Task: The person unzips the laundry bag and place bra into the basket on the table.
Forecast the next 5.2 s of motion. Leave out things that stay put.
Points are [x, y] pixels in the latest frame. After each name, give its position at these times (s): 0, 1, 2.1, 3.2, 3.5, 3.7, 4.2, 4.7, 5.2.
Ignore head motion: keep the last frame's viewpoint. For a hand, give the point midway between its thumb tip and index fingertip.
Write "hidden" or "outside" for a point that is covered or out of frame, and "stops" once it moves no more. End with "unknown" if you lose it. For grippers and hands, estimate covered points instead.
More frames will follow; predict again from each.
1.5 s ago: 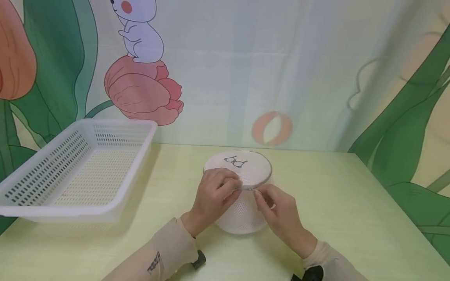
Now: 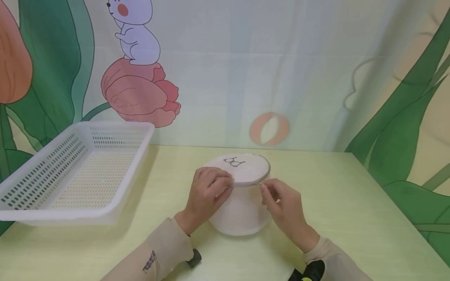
left hand: [231, 181] [230, 180] [224, 175] [221, 172] [224, 173] [229, 175] [237, 177] [243, 179] [244, 180]
right hand: [259, 185] [265, 181] [269, 179] [269, 179] [267, 180] [267, 180] [264, 181] [262, 182] [260, 185]

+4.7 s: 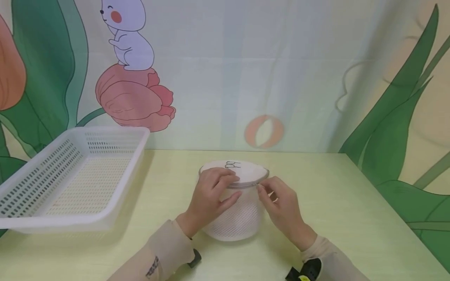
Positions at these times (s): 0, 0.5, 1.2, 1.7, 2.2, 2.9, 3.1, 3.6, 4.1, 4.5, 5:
left hand: [238, 181] [239, 182] [238, 184] [234, 185] [233, 185] [233, 184] [232, 184] [231, 184] [229, 183] [227, 182] [224, 180]
right hand: [256, 184] [254, 187] [251, 189] [249, 191] [250, 190] [252, 189] [253, 188] [254, 187] [256, 185] stops

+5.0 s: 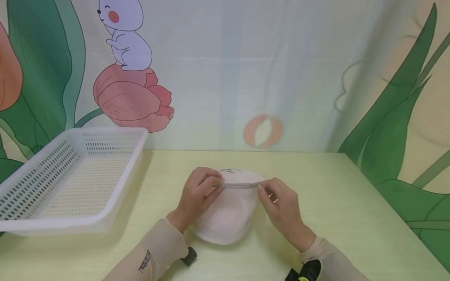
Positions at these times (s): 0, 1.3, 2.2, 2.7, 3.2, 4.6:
left hand: [223, 181] [221, 179] [229, 187] [236, 188] stops

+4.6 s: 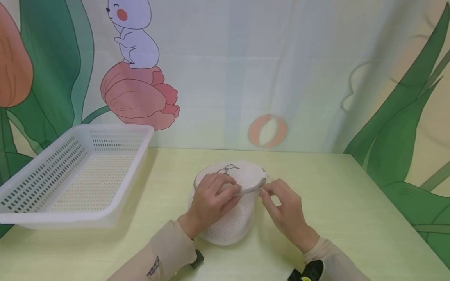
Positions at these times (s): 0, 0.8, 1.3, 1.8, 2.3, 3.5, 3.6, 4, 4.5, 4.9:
left hand: [239, 187] [238, 187] [239, 186] [238, 185] [238, 186] [242, 183] [241, 183] [235, 180] [217, 175] [208, 177]

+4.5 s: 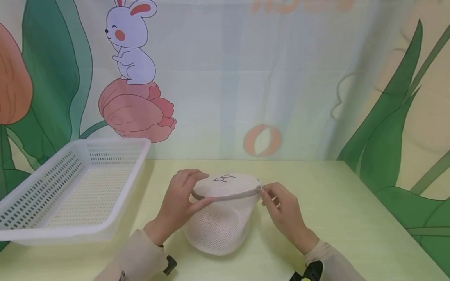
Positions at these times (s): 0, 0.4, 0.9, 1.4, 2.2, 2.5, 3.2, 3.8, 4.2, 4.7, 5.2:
left hand: [213, 184] [204, 186] [198, 187] [201, 187] [199, 186] [200, 186] [202, 188] [204, 189] stops
right hand: [258, 188] [258, 189] [258, 189] [258, 190] [259, 189] [260, 188] [258, 187] [231, 201] [229, 202] [231, 205] [232, 205]

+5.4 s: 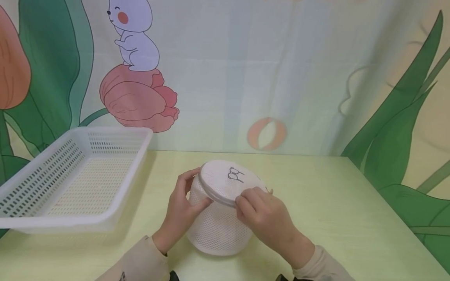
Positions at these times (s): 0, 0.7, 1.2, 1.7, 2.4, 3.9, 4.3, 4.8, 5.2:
right hand: [241, 197] [248, 188] [261, 175] [281, 160] [293, 161] [294, 186] [294, 193] [294, 195] [297, 196]

